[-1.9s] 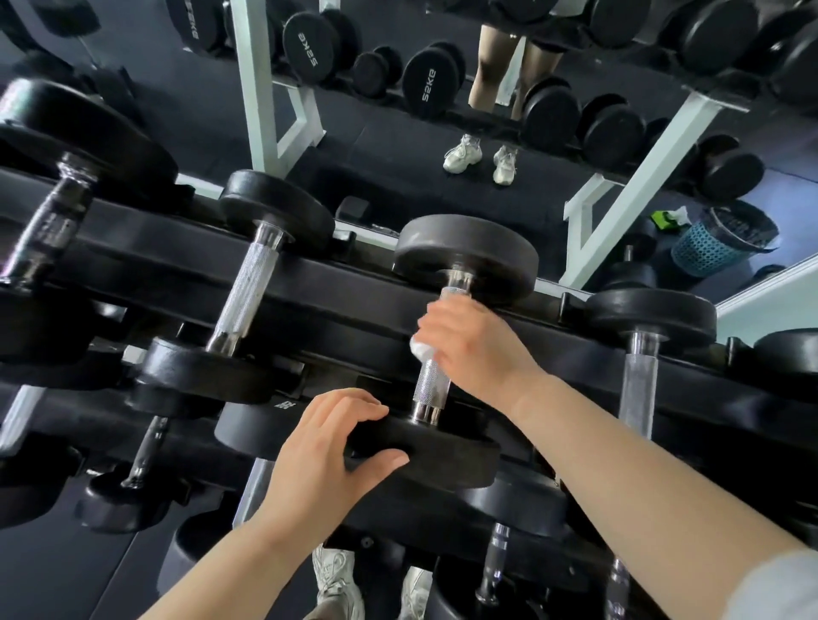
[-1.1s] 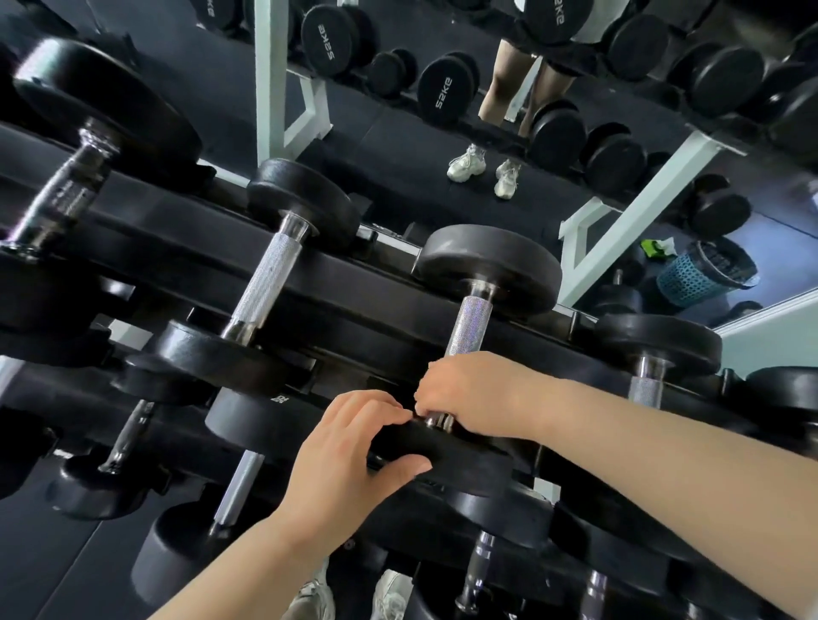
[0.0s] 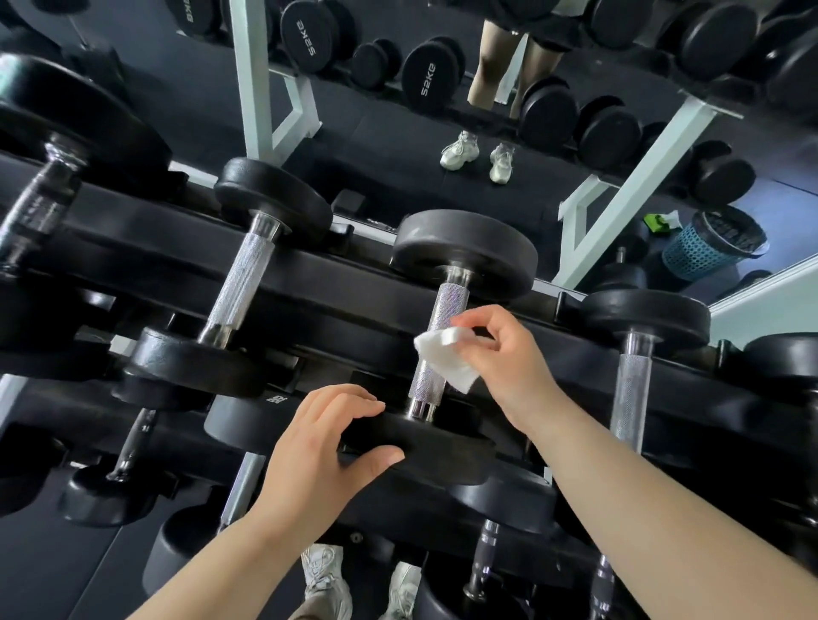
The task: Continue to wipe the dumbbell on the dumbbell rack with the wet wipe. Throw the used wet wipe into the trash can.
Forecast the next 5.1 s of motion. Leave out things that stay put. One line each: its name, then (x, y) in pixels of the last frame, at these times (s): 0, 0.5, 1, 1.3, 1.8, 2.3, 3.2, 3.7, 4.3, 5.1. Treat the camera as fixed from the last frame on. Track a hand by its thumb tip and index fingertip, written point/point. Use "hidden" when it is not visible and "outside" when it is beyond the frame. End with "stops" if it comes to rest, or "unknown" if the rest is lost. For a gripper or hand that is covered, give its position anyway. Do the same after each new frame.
white wet wipe: (446, 354) (431, 332) (418, 318) (400, 397) (447, 363) (504, 488) outside outside outside outside
left hand: (410, 450)/(388, 406) (402, 455)/(390, 407) (406, 447)/(390, 405) (408, 445)/(391, 406) (407, 438)/(399, 404) (497, 458)/(527, 464) outside outside outside outside
right hand: (447, 339)/(450, 335) (449, 332)/(435, 309) (439, 318)/(427, 323) (437, 384)/(416, 398) (484, 357)/(450, 342) (521, 465)/(509, 438) outside outside outside outside

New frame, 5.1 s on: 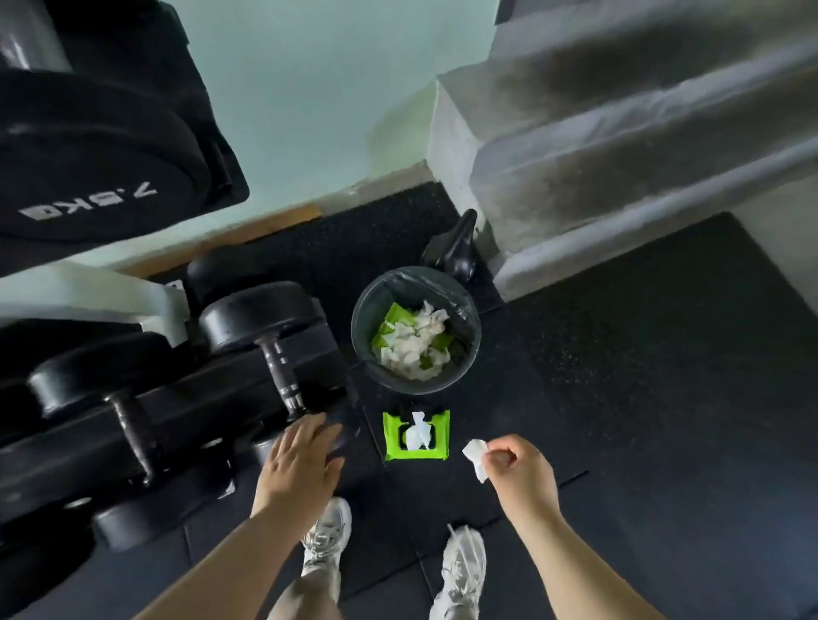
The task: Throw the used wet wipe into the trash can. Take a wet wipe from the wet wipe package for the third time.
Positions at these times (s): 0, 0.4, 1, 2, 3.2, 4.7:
white wet wipe: (477, 458) (434, 362) hidden hidden hidden hidden
white wet wipe: (417, 433) (417, 433) (417, 433) (405, 454) (444, 493) hidden
left hand: (339, 443)/(337, 412) (336, 431)/(327, 424) (400, 445)/(405, 435) (408, 447)/(407, 449) (441, 454)/(447, 470) unknown
right hand: (492, 453)/(481, 452) (441, 364)/(436, 360) (423, 433)/(432, 434) (404, 446)/(399, 449) (437, 481)/(440, 480) unknown

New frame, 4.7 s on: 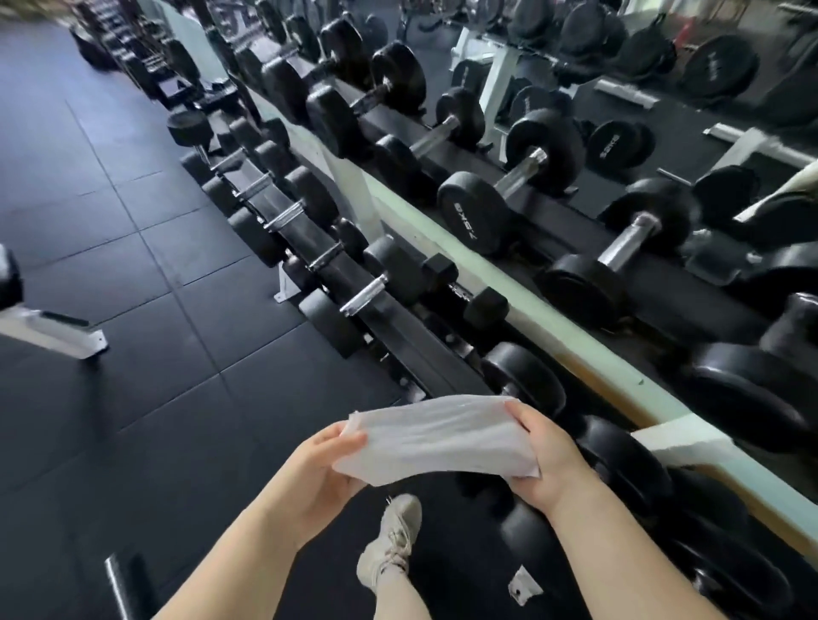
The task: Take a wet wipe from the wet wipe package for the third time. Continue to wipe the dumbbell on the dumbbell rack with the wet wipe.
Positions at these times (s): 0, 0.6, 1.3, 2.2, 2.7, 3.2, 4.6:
white wet wipe: (438, 438) (353, 201) (321, 132) (368, 116) (367, 75) (371, 94) (380, 78)
left hand: (382, 432)/(389, 424) (334, 169)/(366, 203) (330, 114)/(335, 125) (326, 97)/(326, 89) (328, 88)/(335, 91) (320, 91)/(328, 83) (321, 92)/(329, 84)
right hand: (496, 398)/(474, 404) (364, 169)/(352, 179) (321, 106)/(321, 125) (375, 98)/(374, 105) (363, 79)/(363, 90) (369, 87)/(367, 97) (387, 70)/(385, 60)

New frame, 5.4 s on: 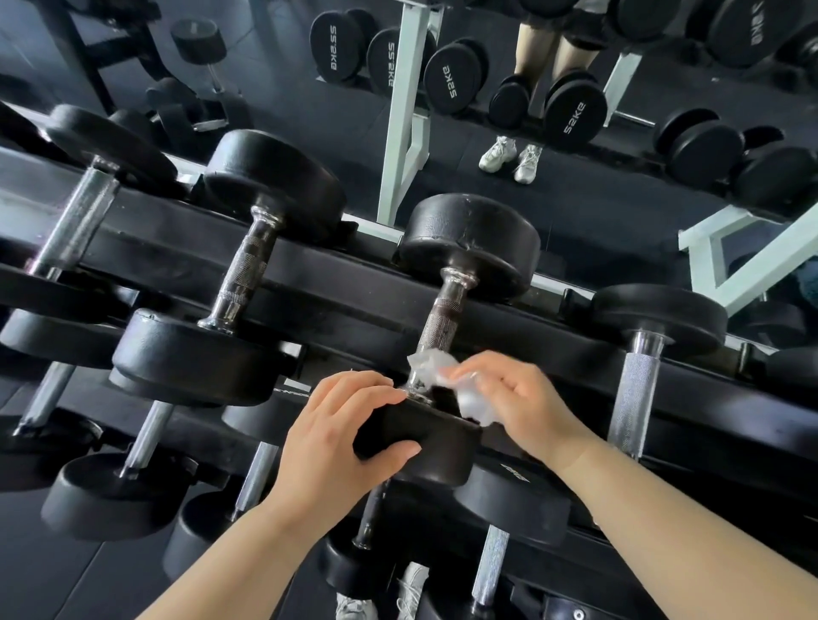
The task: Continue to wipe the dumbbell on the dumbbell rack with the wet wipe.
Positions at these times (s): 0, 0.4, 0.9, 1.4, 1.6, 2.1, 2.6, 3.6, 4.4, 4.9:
white wet wipe: (454, 384) (402, 381) (462, 407) (449, 400) (442, 379) (434, 278) (473, 293) (426, 329) (424, 360) (464, 367)
right hand: (462, 370)/(436, 380) (407, 372)/(379, 383) (458, 397)/(446, 416) (440, 382)/(437, 405) (449, 355)/(422, 356) (444, 300)/(421, 293) (480, 310)/(466, 295) (429, 356)/(416, 364) (438, 376)/(408, 372) (464, 347)/(451, 328)

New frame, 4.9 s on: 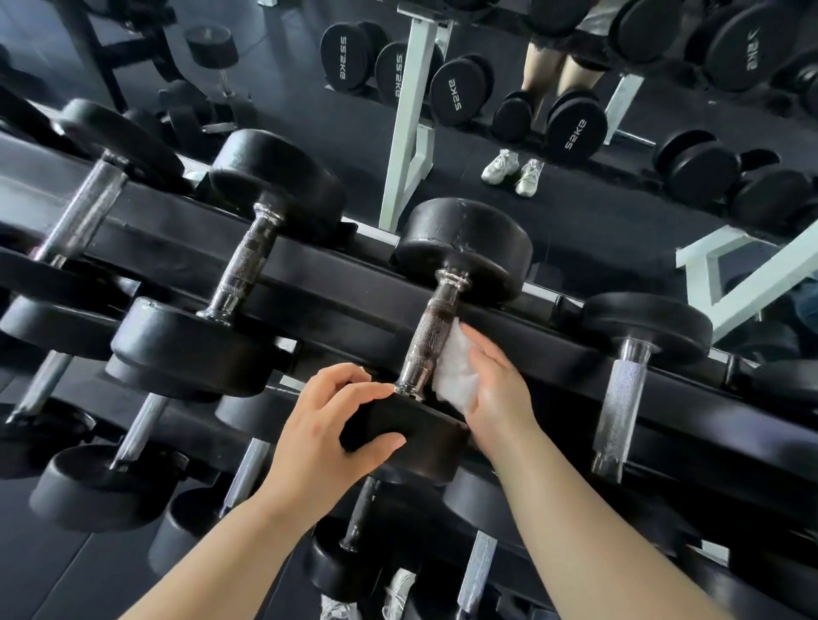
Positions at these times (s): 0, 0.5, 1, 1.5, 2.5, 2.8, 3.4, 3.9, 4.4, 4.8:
white wet wipe: (455, 368) (432, 325) (416, 364) (168, 335) (183, 280) (256, 235) (238, 221) (302, 260) (250, 221) (237, 225)
left hand: (400, 433)/(393, 383) (400, 433)/(393, 383) (361, 396)/(334, 349) (135, 309)/(146, 310) (148, 300)/(155, 301) (147, 302)/(165, 270) (166, 309)/(160, 294) stops
right hand: (456, 348)/(444, 329) (426, 341)/(400, 332) (443, 325)/(408, 309) (185, 324)/(176, 307) (218, 221)/(184, 251) (256, 220)/(257, 211) (232, 245)/(235, 254) (300, 266)/(295, 256) (251, 239)/(246, 229) (232, 249)/(243, 259)

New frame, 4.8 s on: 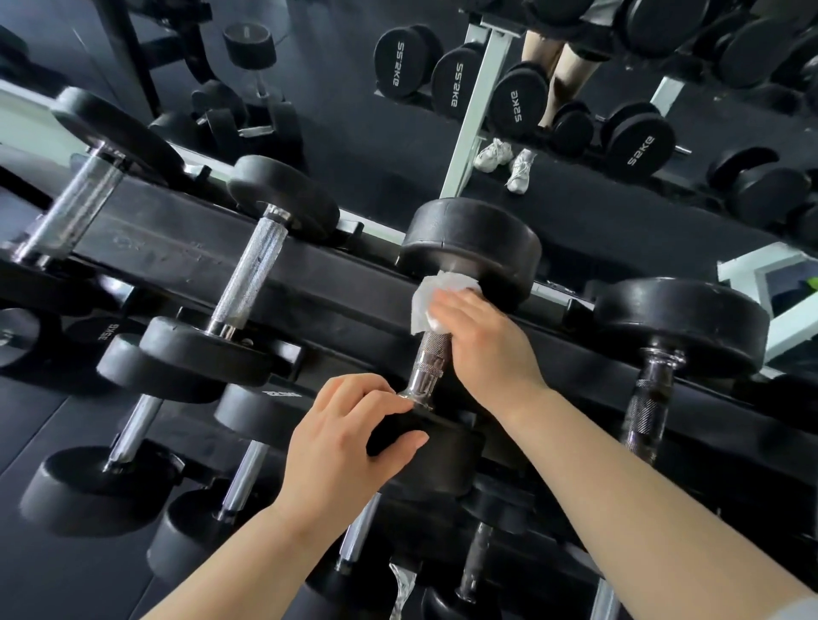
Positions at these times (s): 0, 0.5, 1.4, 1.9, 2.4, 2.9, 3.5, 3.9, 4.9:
white wet wipe: (437, 299) (398, 382) (384, 379) (401, 383) (483, 411) (461, 397) (423, 311) (425, 321) (444, 417)
left hand: (419, 423)/(407, 398) (415, 434)/(400, 399) (408, 436)/(393, 397) (413, 433)/(393, 403) (409, 435)/(393, 405) (409, 434)/(393, 404) (411, 436)/(395, 406) (411, 434)/(395, 404) (439, 389)/(435, 404)
right hand: (445, 330)/(433, 332) (419, 383)/(382, 386) (402, 392)/(382, 404) (435, 374)/(399, 383) (479, 391)/(487, 432) (470, 402)/(441, 399) (472, 327)/(435, 323) (465, 333)/(427, 325) (433, 388)/(435, 377)

